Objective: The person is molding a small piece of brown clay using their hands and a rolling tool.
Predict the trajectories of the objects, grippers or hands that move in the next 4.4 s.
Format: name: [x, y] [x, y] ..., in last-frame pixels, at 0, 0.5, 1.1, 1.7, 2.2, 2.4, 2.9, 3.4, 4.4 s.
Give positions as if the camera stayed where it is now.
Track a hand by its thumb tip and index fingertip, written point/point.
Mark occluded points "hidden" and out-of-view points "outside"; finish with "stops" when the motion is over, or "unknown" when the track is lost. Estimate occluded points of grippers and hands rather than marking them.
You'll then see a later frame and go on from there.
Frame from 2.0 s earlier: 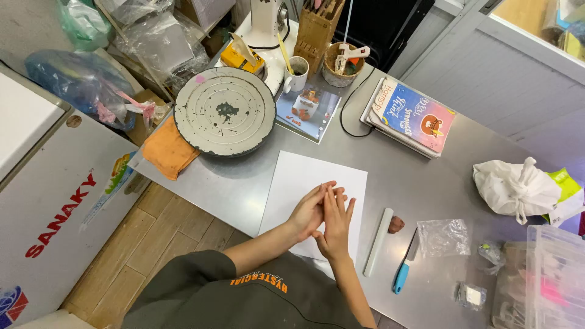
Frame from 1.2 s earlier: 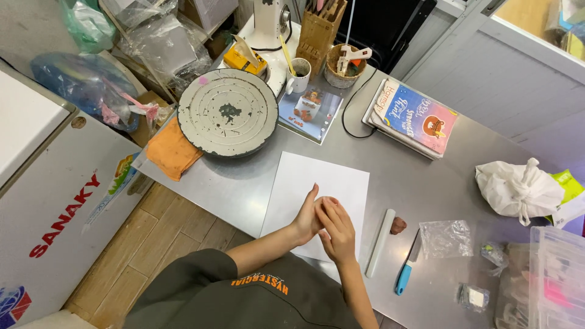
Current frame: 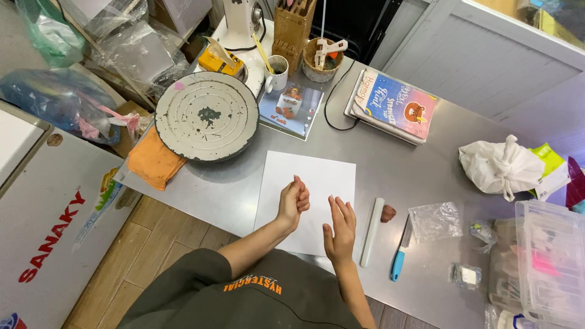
brown clay piece: [299, 198] [305, 200] [314, 202] hidden hidden hidden [294, 190] hidden hidden
left hand: [294, 174]/[299, 192] [307, 191]/[343, 203] [307, 182]/[327, 181] [299, 181]/[319, 195] [309, 193]/[338, 202] [300, 185]/[330, 194] [271, 162]/[286, 185] [296, 200]/[332, 190] [280, 174]/[285, 196]
right hand: [322, 222]/[331, 200] [326, 206]/[328, 198] [299, 226]/[315, 192] [304, 224]/[310, 205] [366, 205]/[358, 218] [318, 214]/[326, 204] [295, 225]/[299, 207] [340, 202]/[342, 200] [322, 218]/[325, 197]

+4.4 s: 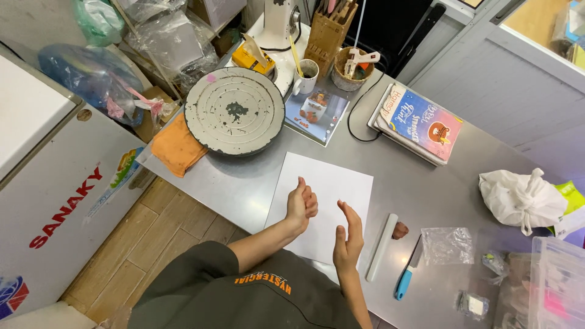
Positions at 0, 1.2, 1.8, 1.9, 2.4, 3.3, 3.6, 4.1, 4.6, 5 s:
brown clay piece: hidden hidden [319, 212] [338, 214] [382, 231] [332, 211] hidden hidden hidden hidden
white rolling pin: [381, 248] [381, 248] [381, 248] [381, 248] [381, 248] [381, 248] [381, 248] [380, 245] [380, 237] [380, 236]
left hand: [298, 176]/[301, 199] [336, 200]/[356, 213] [313, 186]/[319, 207] [325, 194]/[342, 207] [344, 231]/[369, 224] [334, 200]/[348, 195] [323, 195]/[325, 205] [325, 214]/[320, 197] [348, 225]/[350, 200] [344, 207]/[334, 182]
right hand: [338, 224]/[343, 204] [370, 248]/[368, 207] [365, 233]/[371, 216] [344, 230]/[353, 213] [377, 226]/[385, 218] [334, 245]/[345, 210] [375, 237]/[394, 223] [366, 255]/[389, 244] [372, 254]/[381, 245] [370, 250]/[377, 248]

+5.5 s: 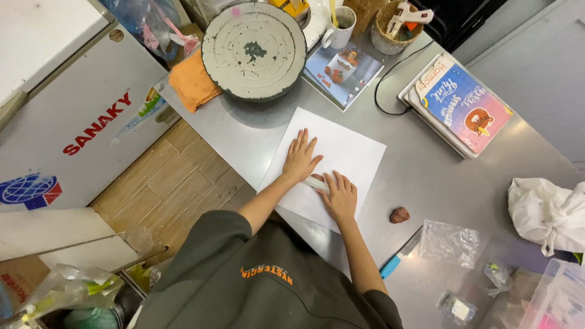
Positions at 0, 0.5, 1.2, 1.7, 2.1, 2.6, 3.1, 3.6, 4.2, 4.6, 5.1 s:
white rolling pin: [315, 184] [312, 156] [314, 143] [313, 142] [321, 136] [307, 149] [315, 136] [309, 145] [312, 141] stops
white paper sheet: [322, 169] [320, 148] stops
left hand: [322, 157]/[316, 138] [316, 135]/[311, 122] [322, 138]/[320, 113] [322, 138]/[322, 111] [332, 124]/[329, 98] [308, 150]/[311, 130] [320, 125]/[317, 101] [311, 144]/[311, 121] [316, 140]/[317, 116] [317, 141]/[320, 120] [320, 130]/[319, 107]
right hand: [318, 188]/[327, 173] [333, 155]/[342, 139] [338, 154]/[352, 138] [335, 153]/[350, 142] [342, 136]/[365, 128] [327, 161]/[340, 149] [340, 130]/[360, 121] [330, 145]/[346, 135] [331, 141]/[350, 134] [331, 141]/[346, 131] [336, 129]/[356, 122]

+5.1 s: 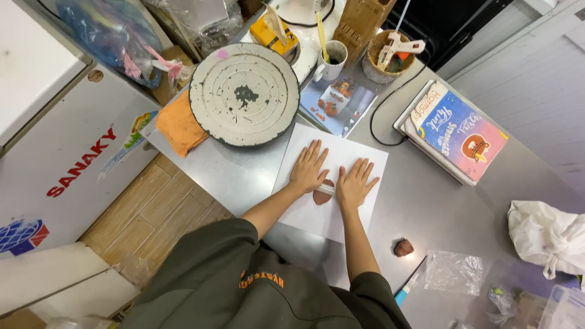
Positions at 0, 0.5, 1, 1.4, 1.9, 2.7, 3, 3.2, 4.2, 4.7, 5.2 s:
brown clay piece: [323, 192] [323, 192] [329, 188] [331, 184] stops
white rolling pin: [325, 189] [318, 216] [307, 225] [323, 204] [337, 167] [329, 195] [326, 195] [331, 190] [337, 175] [331, 195] [328, 197]
left hand: [327, 169]/[324, 146] [312, 214]/[310, 188] [330, 188]/[333, 183] [321, 179]/[319, 170] [338, 150]/[341, 126] [316, 186]/[319, 166] [315, 196]/[316, 172] [321, 189]/[322, 165] [335, 159]/[337, 136] [318, 192]/[322, 169] [318, 198]/[317, 174]
right hand: [343, 166]/[363, 157] [323, 223]/[337, 210] [320, 238]/[327, 228] [339, 220]/[344, 209] [352, 158]/[363, 146] [334, 206]/[349, 192] [329, 214]/[344, 199] [334, 205]/[349, 190] [350, 170]/[368, 159] [331, 210]/[353, 197] [331, 214]/[347, 200]

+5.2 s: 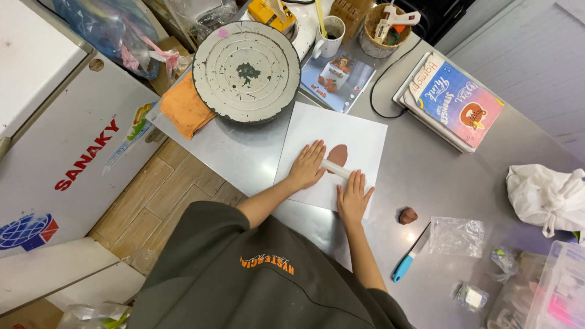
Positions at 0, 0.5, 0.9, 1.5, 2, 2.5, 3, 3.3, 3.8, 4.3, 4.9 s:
brown clay piece: [336, 158] [335, 162] [337, 158] [335, 161] [333, 164] [336, 163] [337, 165] [336, 164] [334, 165] [331, 172] [331, 180]
white rolling pin: [335, 168] [331, 163] [332, 161] [330, 162] [333, 158] [332, 159] [332, 162] [331, 162] [332, 164] [330, 172] [327, 178]
left hand: [325, 170]/[323, 145] [345, 151]/[350, 143] [343, 152]/[343, 142] [338, 171]/[341, 166] [337, 161]/[341, 156] [337, 170]/[339, 167] [334, 168]/[340, 162] [330, 170]/[341, 157] [315, 163]/[326, 151] [318, 169]/[326, 157] [333, 182]/[338, 172]
right hand: [339, 185]/[354, 171] [343, 179]/[355, 163] [346, 178]/[352, 165] [348, 176]/[352, 165] [351, 166]/[355, 160] [350, 169]/[356, 164] [352, 174]/[354, 171] [352, 176]/[355, 167] [347, 181]/[352, 167] [346, 183]/[351, 171] [340, 189]/[346, 177]

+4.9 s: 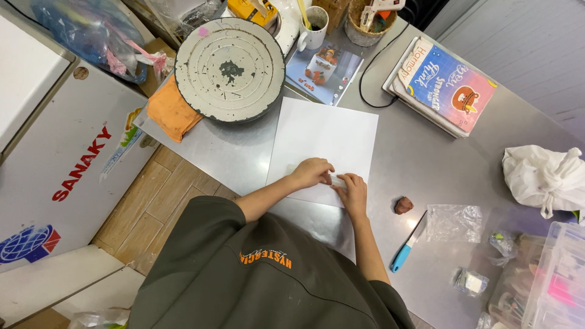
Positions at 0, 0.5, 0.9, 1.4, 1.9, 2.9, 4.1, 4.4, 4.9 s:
brown clay piece: [324, 178] [321, 181] [324, 183] [309, 170] [312, 178] [307, 157] [313, 143] [310, 146] [252, 86]
white rolling pin: [320, 177] [323, 164] [325, 160] [326, 157] [328, 156] [330, 157] [337, 149] stops
left hand: [327, 180]/[331, 170] [313, 205]/[322, 194] [325, 186]/[331, 172] [302, 167]/[300, 157] [306, 175]/[304, 170] [309, 148]/[314, 140] [307, 148]/[312, 129] [308, 158]/[313, 132] [259, 97]/[262, 84]
right hand: [333, 187]/[339, 175] [341, 173]/[349, 161] [344, 175]/[349, 159] [341, 177]/[347, 167] [332, 177]/[346, 170] [328, 166]/[334, 157] [351, 150]/[324, 129] [343, 147]/[324, 129] [343, 154]/[337, 133]

